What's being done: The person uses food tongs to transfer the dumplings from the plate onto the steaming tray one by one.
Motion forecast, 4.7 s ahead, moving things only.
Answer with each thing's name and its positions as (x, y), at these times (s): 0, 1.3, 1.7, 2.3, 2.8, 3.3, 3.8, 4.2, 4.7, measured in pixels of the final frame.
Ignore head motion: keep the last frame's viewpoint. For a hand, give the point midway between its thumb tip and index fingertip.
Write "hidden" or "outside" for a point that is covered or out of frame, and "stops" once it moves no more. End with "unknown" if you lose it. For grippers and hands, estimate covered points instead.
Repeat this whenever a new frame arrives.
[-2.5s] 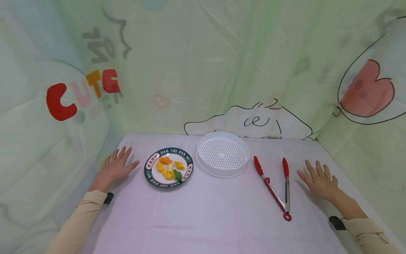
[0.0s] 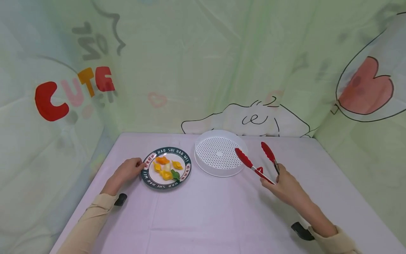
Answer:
red and steel food tongs: (270, 173) (205, 173) (200, 172) (200, 172) (204, 166) (224, 156) (227, 160) (230, 159) (222, 161)
yellow dumpling: (177, 165) (177, 165) (177, 165) (178, 163) (180, 154) (204, 145) (208, 150) stops
right hand: (277, 175) (215, 176) (209, 176) (209, 175) (213, 169) (233, 160) (236, 163) (239, 161) (230, 161)

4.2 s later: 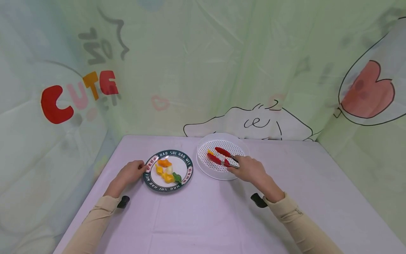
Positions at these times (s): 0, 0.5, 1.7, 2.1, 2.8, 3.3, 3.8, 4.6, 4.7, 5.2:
red and steel food tongs: (232, 162) (223, 163) (202, 183) (202, 183) (207, 182) (207, 180) (218, 168) (240, 164) stops
green dumpling: (177, 178) (177, 178) (177, 175) (177, 175) (181, 172) (180, 173) (189, 156) (218, 153) stops
right hand: (240, 164) (231, 164) (211, 187) (212, 187) (216, 185) (216, 184) (228, 171) (249, 167) stops

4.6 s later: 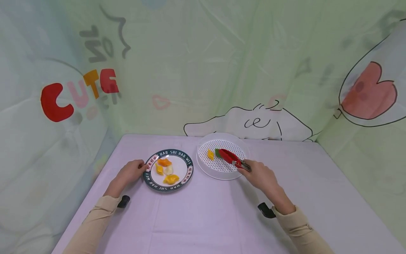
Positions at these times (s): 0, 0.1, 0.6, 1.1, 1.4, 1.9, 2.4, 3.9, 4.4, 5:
red and steel food tongs: (240, 164) (240, 164) (243, 163) (215, 179) (203, 181) (199, 182) (201, 180) (245, 159) (248, 156) (204, 175)
yellow dumpling: (171, 179) (171, 179) (171, 179) (171, 179) (171, 179) (171, 178) (172, 175) (225, 150) stops
right hand: (249, 167) (249, 168) (251, 167) (223, 182) (212, 185) (208, 186) (210, 184) (254, 163) (256, 160) (213, 176)

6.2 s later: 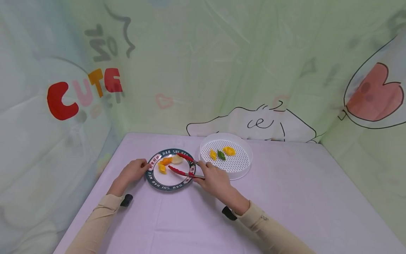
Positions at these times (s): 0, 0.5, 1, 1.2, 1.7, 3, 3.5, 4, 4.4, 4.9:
red and steel food tongs: (195, 170) (196, 168) (198, 167) (199, 167) (218, 162) (251, 162) (250, 160) (216, 171) (199, 169) (189, 166)
white dumpling: (177, 159) (177, 160) (178, 158) (179, 157) (194, 151) (231, 157) stops
right hand: (205, 173) (206, 171) (207, 170) (208, 169) (227, 165) (263, 167) (260, 165) (224, 172) (210, 171) (199, 170)

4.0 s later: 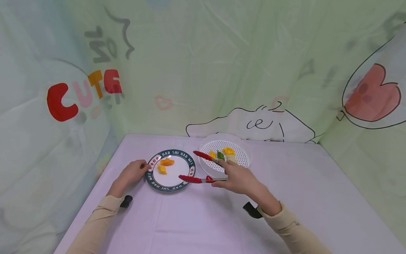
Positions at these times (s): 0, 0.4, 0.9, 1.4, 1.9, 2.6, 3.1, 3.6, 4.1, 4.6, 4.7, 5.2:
red and steel food tongs: (216, 171) (199, 170) (189, 167) (188, 167) (203, 162) (237, 147) (233, 146) (233, 146) (228, 146) (190, 178) (188, 178) (185, 176)
orange dumpling: (167, 162) (167, 162) (167, 162) (165, 160) (176, 152) (215, 141) stops
right hand: (224, 173) (209, 172) (199, 170) (197, 170) (212, 166) (248, 152) (245, 150) (244, 150) (238, 149) (200, 178) (197, 179) (195, 179)

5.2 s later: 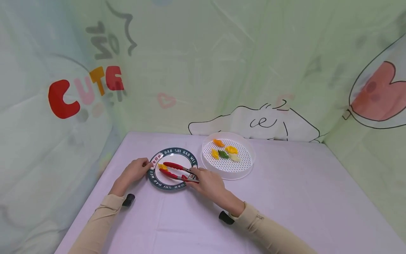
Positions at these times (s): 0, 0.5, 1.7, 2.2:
red and steel food tongs: (188, 175) (190, 174) (246, 165) (249, 162)
yellow dumpling: (163, 167) (164, 166) (219, 159) (221, 164)
right hand: (197, 178) (199, 177) (257, 168) (259, 165)

